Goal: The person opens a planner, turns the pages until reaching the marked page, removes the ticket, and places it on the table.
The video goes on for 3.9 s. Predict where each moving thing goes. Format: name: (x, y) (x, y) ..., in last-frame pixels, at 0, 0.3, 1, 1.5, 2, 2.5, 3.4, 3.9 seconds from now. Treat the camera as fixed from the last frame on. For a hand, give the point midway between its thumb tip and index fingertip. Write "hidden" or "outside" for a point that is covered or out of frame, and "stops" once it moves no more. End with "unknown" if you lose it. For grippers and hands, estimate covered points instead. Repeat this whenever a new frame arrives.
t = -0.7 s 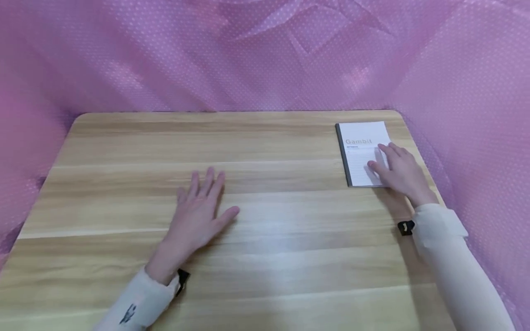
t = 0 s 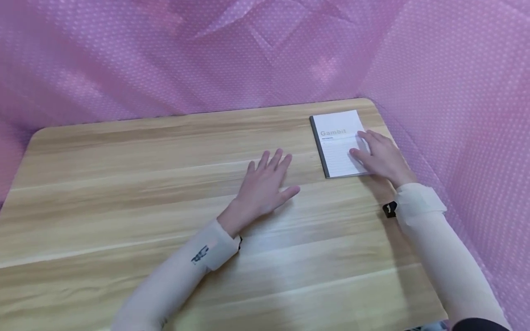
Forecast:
white Gambit notebook planner: (341, 143) (341, 143) (342, 145) (341, 146) (341, 147) (340, 148) (312, 154) (294, 158)
left hand: (291, 170) (309, 169) (331, 182) (330, 186) (329, 187) (326, 188) (298, 195) (279, 200)
right hand: (351, 140) (353, 140) (347, 132) (346, 133) (347, 134) (344, 137) (318, 141) (301, 144)

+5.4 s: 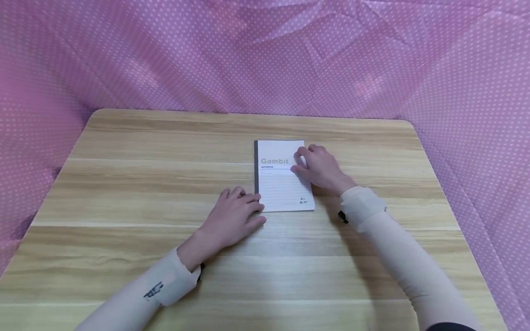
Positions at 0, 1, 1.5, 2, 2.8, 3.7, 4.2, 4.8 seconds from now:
left hand: (261, 215) (257, 214) (257, 214) (257, 215) (257, 214) (258, 214) (269, 198) (286, 190)
right hand: (291, 162) (288, 164) (292, 152) (292, 144) (293, 143) (289, 129) (280, 119) (269, 114)

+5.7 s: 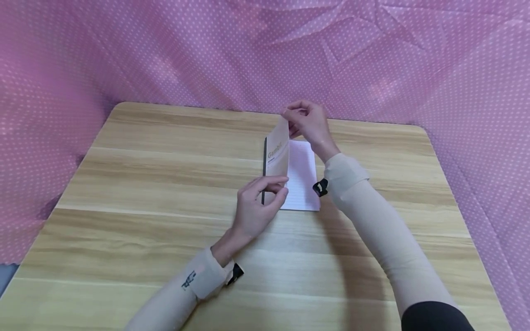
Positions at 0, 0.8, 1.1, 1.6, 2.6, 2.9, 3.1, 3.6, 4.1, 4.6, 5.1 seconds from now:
white Gambit notebook planner: (287, 170) (283, 169) (280, 169) (275, 169) (264, 174) stops
left hand: (283, 185) (248, 178) (235, 177) (224, 177) (208, 198) (209, 201) (210, 201) (211, 202) (213, 201) (215, 199) (234, 190)
right hand: (279, 112) (294, 122) (302, 138) (303, 144) (304, 147) (304, 142) (303, 137) (299, 136) (290, 128) (282, 128) (279, 126)

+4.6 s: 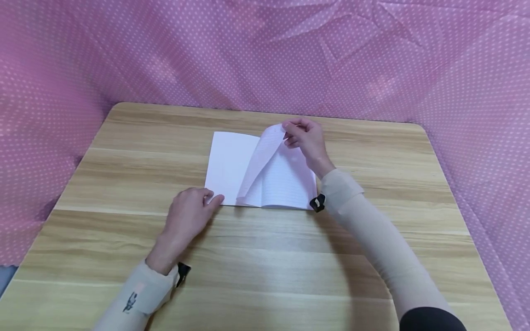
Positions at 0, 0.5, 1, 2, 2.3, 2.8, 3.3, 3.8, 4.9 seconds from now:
left hand: (214, 197) (233, 187) (235, 185) (220, 181) (214, 181) (205, 181) (203, 188) (204, 198) (208, 202)
right hand: (281, 126) (278, 123) (278, 122) (288, 123) (292, 124) (297, 129) (301, 138) (305, 143) (305, 141)

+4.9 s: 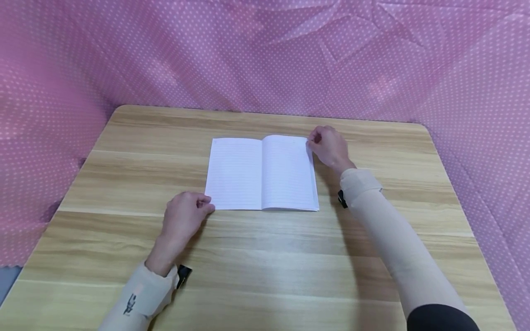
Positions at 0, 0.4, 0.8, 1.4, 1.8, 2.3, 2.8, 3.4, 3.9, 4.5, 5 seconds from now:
left hand: (208, 204) (209, 205) (210, 205) (210, 205) (214, 201) (232, 190) (247, 180) (266, 181) (257, 183) (241, 188) (227, 188)
right hand: (306, 143) (304, 137) (304, 133) (300, 133) (295, 131) (289, 125) (280, 120) (272, 119) (272, 116) (291, 125) (296, 128)

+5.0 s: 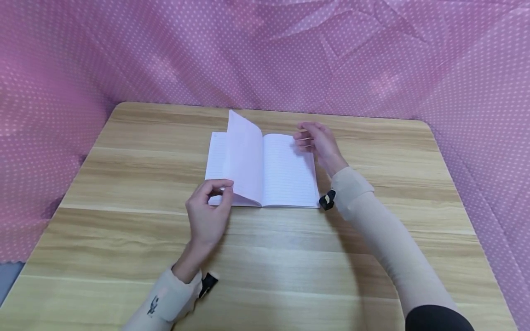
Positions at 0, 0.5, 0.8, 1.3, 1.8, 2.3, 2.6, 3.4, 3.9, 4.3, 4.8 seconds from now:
left hand: (227, 186) (216, 190) (211, 193) (212, 201) (216, 209) (238, 193) (255, 198) (257, 201) stops
right hand: (297, 126) (300, 127) (301, 127) (301, 130) (300, 134) (300, 139) (302, 141) (303, 136) (301, 132) (298, 131) (289, 124)

